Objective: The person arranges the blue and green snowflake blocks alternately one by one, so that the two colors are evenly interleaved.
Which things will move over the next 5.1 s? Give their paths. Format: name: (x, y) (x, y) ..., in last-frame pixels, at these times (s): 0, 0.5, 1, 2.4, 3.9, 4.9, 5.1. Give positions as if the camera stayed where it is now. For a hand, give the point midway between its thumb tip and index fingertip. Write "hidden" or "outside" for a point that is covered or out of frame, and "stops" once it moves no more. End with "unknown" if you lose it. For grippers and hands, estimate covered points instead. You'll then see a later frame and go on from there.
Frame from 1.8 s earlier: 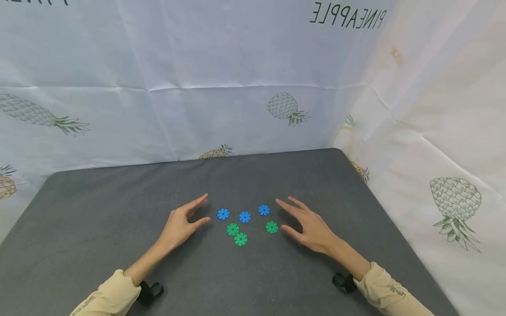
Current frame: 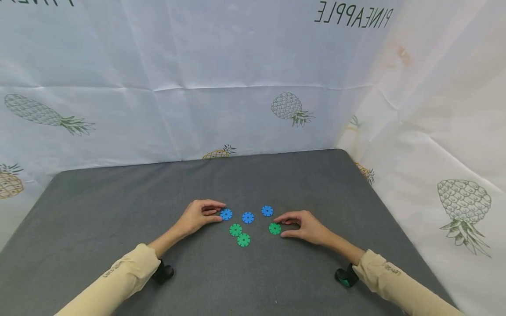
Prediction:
blue snowflake block: (226, 214) (227, 215) (226, 213) (216, 196) (213, 189) stops
left hand: (221, 215) (225, 216) (224, 215) (212, 197) (209, 192) stops

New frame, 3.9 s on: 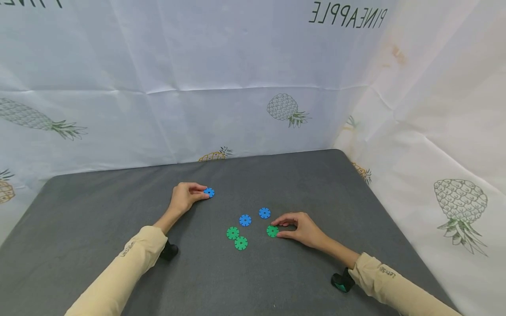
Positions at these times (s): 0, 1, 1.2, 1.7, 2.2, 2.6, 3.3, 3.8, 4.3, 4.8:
green snowflake block: (272, 232) (272, 231) (272, 231) (273, 231) (272, 231) (273, 228) (272, 223) (267, 213) (263, 205) (259, 198)
right hand: (275, 233) (275, 232) (274, 233) (274, 233) (274, 233) (276, 231) (275, 224) (271, 213) unknown

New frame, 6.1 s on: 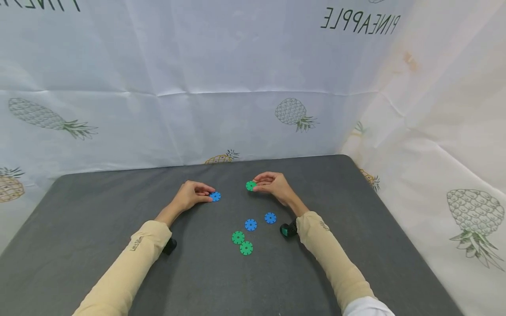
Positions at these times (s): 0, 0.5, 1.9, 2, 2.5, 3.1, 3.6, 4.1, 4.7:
green snowflake block: (251, 186) (246, 185) (233, 193) (231, 193) (229, 195) stops
right hand: (254, 186) (248, 186) (232, 193) (231, 194) (230, 194) stops

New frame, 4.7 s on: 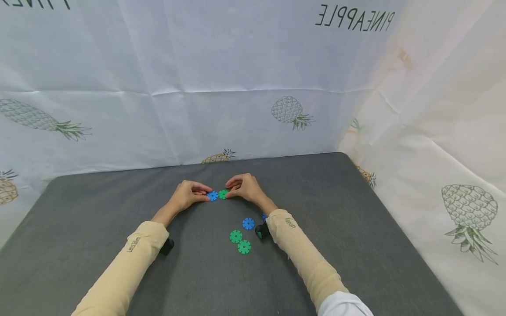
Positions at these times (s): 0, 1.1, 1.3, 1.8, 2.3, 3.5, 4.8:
right hand: (224, 193) (261, 200) (265, 203) (271, 214) (272, 222) (275, 216) (268, 220)

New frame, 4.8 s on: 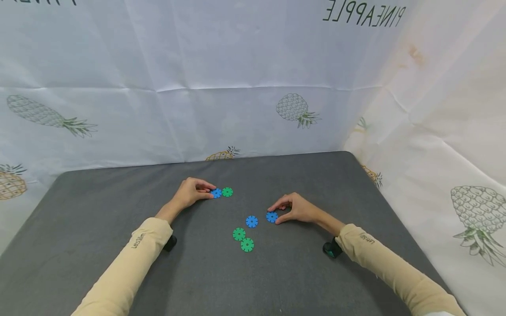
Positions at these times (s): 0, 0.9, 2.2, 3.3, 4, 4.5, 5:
blue snowflake block: (272, 217) (281, 207) (272, 207) (267, 192) (257, 190) (253, 188) (250, 188)
right hand: (272, 219) (283, 209) (274, 209) (269, 194) (258, 191) (254, 189) (251, 188)

